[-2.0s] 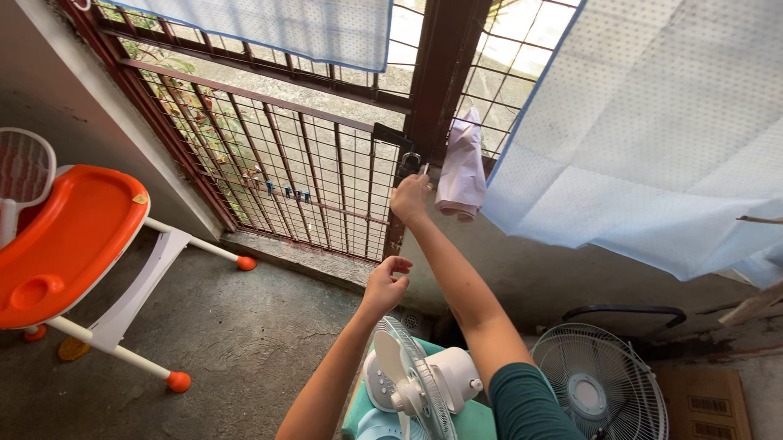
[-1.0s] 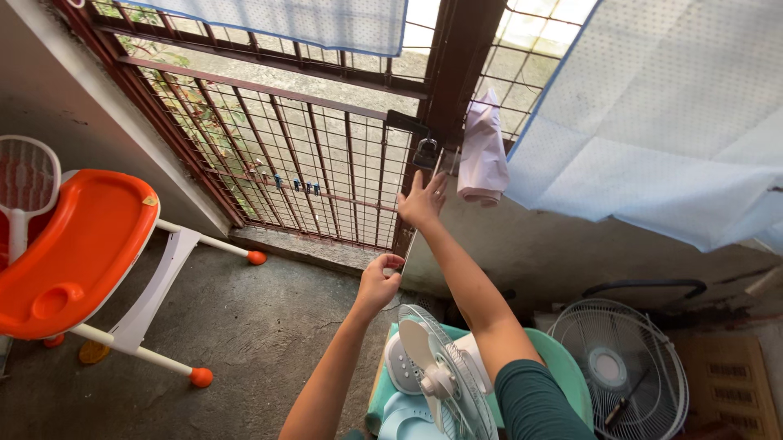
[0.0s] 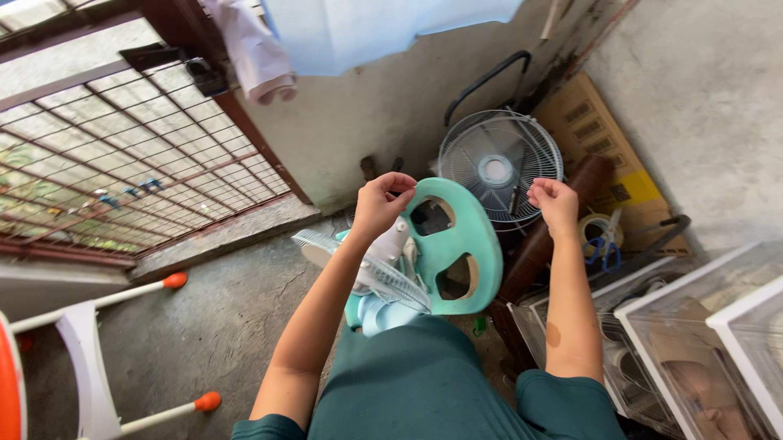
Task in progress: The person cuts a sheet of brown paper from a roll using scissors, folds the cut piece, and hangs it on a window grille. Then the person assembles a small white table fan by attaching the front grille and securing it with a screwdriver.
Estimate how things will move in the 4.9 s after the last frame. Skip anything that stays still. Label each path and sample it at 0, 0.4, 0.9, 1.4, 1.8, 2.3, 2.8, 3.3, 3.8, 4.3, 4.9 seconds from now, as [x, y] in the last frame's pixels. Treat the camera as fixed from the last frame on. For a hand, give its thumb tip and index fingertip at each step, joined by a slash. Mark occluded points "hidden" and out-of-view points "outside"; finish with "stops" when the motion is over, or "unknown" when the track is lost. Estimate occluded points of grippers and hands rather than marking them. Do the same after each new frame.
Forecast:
round front fan grille: [498, 169] [498, 169] [498, 169] [498, 169] [501, 155] [568, 135] [520, 126] [393, 128] [333, 211] [368, 281] [372, 284]
long black screwdriver: [517, 186] [517, 186] [511, 173] [486, 194] [516, 200] [641, 124] [773, 100] [546, 50] [365, 153] [343, 257] [353, 253]
left hand: [410, 191]/[412, 184] [428, 170]/[437, 166] [421, 167]/[426, 165] [429, 166]/[434, 163] [425, 166]/[431, 162] [423, 170]/[430, 164] [408, 166]/[377, 139] [300, 183]/[297, 190] [255, 241]/[267, 226] [294, 261]/[295, 252] [319, 238]/[309, 226]
right hand: [533, 186]/[532, 179] [512, 190]/[511, 184] [503, 190]/[507, 184] [489, 220]/[491, 208] [510, 207]/[510, 201] [609, 149]/[622, 146] [664, 139]/[663, 133] [507, 88]/[506, 63] [379, 218]/[370, 187] [367, 291]/[351, 271] [363, 281]/[367, 264]

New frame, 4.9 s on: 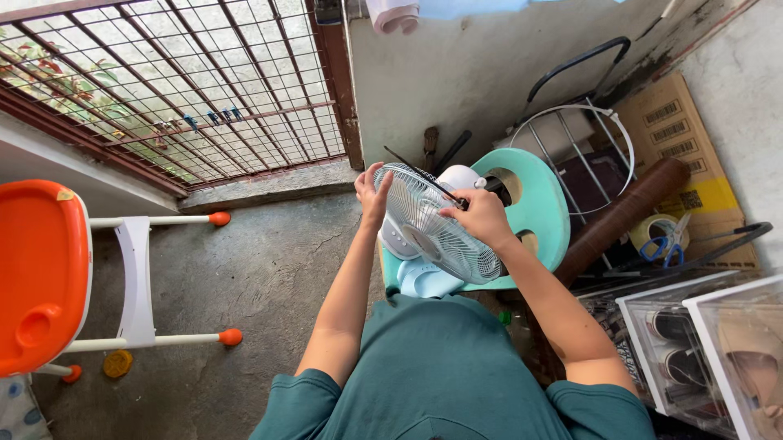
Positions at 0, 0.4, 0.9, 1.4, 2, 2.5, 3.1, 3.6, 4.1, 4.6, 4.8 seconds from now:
white table fan: [434, 226] [434, 226] [434, 226] [432, 214] [437, 213] [447, 204] [447, 206] [443, 206] [450, 206] [456, 206] [456, 210]
round front fan grille: [434, 229] [431, 224] [430, 222] [421, 240] [427, 244] [423, 239] [457, 192] [451, 208] [462, 210] [472, 212] [472, 214]
long black screwdriver: [434, 185] [420, 190] [421, 193] [428, 191] [438, 180] [464, 163] [487, 180] [475, 182] [492, 180] [511, 179] [514, 178]
left hand: [390, 175]/[379, 164] [396, 171]/[376, 160] [394, 167]/[378, 156] [404, 183]/[376, 172] [415, 216]/[386, 193] [389, 201]/[384, 186] [405, 166]/[395, 168] [400, 146]/[400, 160] [399, 178]/[409, 187] [415, 178]/[433, 180] [413, 181]/[430, 184]
right hand: [440, 212]/[445, 198] [434, 212]/[438, 180] [431, 203]/[446, 179] [445, 188]/[444, 177] [453, 184]/[453, 173] [483, 166]/[484, 155] [488, 201]/[499, 190] [482, 193]/[501, 172] [501, 186]/[522, 164] [521, 179]/[541, 163] [522, 177]/[541, 164]

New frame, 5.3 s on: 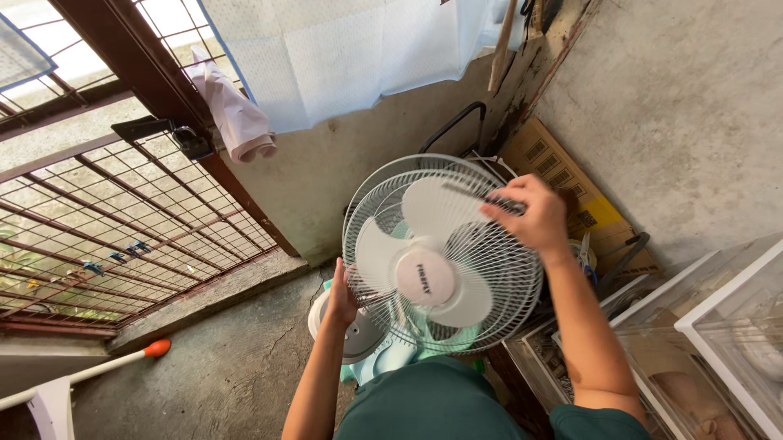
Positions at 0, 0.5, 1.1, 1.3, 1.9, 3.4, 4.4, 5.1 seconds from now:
white table fan: [410, 271] [468, 264] [472, 257] [474, 250] [484, 250] [454, 237] stops
round front fan grille: [433, 269] [507, 249] [505, 243] [509, 237] [520, 233] [478, 222] [488, 214] [482, 213]
long black screwdriver: [487, 199] [603, 168] [573, 186] [571, 181] [586, 175] [572, 154] [560, 160] [529, 168]
left hand: [339, 262]/[367, 262] [405, 229]/[419, 239] [421, 232]/[426, 243] [454, 255]/[415, 222] [461, 242]/[430, 221] [430, 228]/[398, 210] [426, 224]/[403, 210] [425, 229]/[399, 217]
right hand: [482, 212]/[495, 195] [578, 185]/[584, 182] [560, 183]/[568, 186] [562, 179]/[570, 184] [573, 175]/[588, 182] [545, 166]/[539, 168] [537, 178]/[547, 164] [526, 177]/[542, 161]

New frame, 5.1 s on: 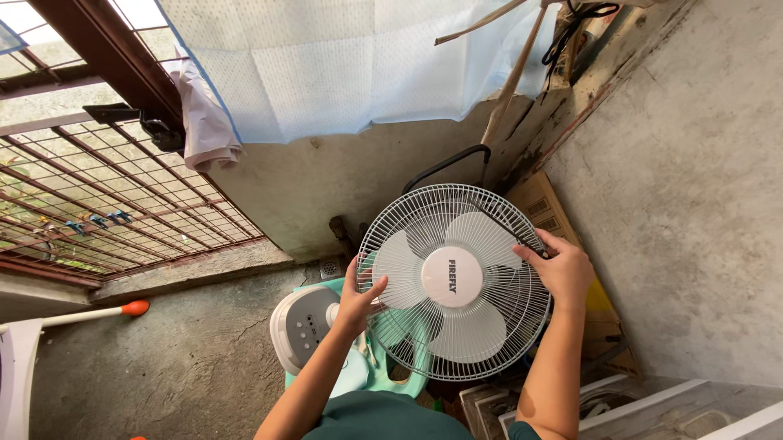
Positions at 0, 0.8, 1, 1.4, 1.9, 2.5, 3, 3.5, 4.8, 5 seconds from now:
round front fan grille: [453, 277] [449, 277] [448, 276] [436, 270] [434, 270] [442, 266] [446, 270] [447, 271] [447, 278] [451, 278]
long black screwdriver: [520, 238] [509, 234] [535, 241] hidden hidden hidden hidden hidden hidden [633, 214]
left hand: [384, 280]/[364, 255] [380, 278]/[355, 251] [378, 280]/[355, 254] [369, 279]/[348, 253] [368, 277]/[345, 252] [375, 273]/[358, 247] [380, 274]/[359, 248] [377, 274]/[358, 249] stops
right hand: [512, 251]/[539, 233] [510, 250]/[535, 230] [525, 245]/[535, 222] [519, 236]/[518, 231] [496, 254]/[496, 246] [472, 277]/[474, 265] [462, 291]/[464, 276] [469, 297]/[473, 280] unknown

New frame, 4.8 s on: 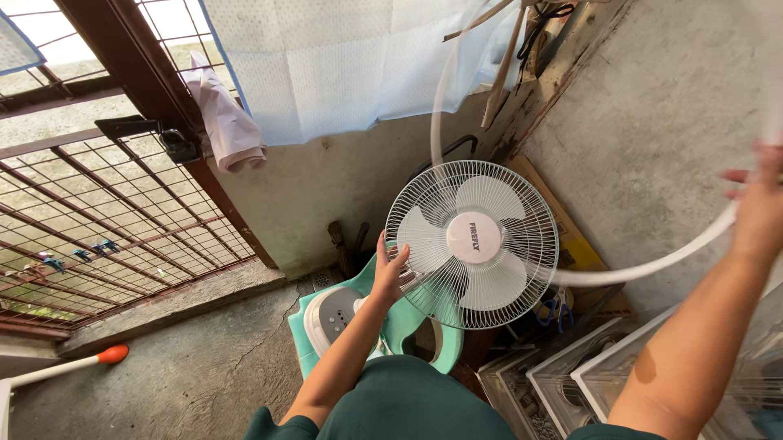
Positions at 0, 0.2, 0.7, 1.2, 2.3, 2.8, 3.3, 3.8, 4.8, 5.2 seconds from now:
white table fan: [438, 260] [440, 261] [440, 260] [437, 249] [471, 252] [464, 240] [466, 239] [461, 239] stops
round front fan grille: [473, 240] [476, 240] [477, 242] [471, 229] [521, 230] [507, 217] [505, 219] [503, 216] stops
long black screwdriver: hidden [620, 153] [530, 158] [547, 176] [593, 204] [586, 181] [592, 172] [583, 181] [581, 174] [576, 176]
white plastic fan rim ring: hidden [521, 275] [473, 245] [472, 235] [515, 241] [504, 225] [505, 216] [498, 220] [495, 226] [494, 228]
left hand: [407, 247]/[387, 231] [408, 247]/[388, 230] [403, 246]/[396, 229] [400, 238]/[391, 229] [436, 225]/[440, 214] [421, 220]/[422, 207] [418, 219]/[419, 207] [433, 218]/[427, 204] [415, 214]/[415, 204] [415, 217]/[414, 209]

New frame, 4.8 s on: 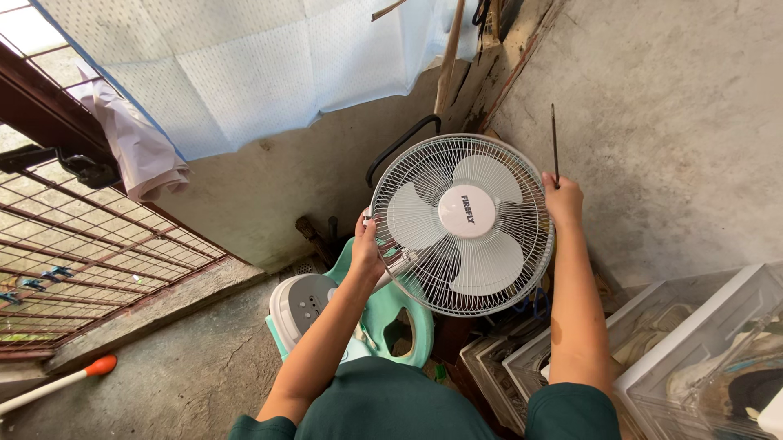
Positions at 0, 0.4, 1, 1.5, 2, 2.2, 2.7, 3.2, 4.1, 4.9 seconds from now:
long black screwdriver: [555, 156] [551, 159] [555, 162] [534, 146] [530, 148] [534, 149] [542, 147] [531, 149] [554, 153] [556, 139]
left hand: [372, 221]/[373, 208] [373, 224]/[373, 213] [384, 227]/[388, 219] [387, 233]/[381, 219] [387, 232]/[388, 224] [388, 233]/[385, 226] [384, 231]/[381, 222] [382, 230]/[388, 230] [391, 234]/[390, 229] [408, 230]/[400, 223]
right hand: [543, 176]/[545, 181] [538, 173]/[538, 179] [541, 179]/[549, 189] [529, 163]/[540, 178] [530, 165]/[536, 180] [530, 168]/[538, 183] [533, 168]/[536, 174] [528, 168]/[534, 176] [539, 170]/[539, 169] [553, 163]/[562, 164]

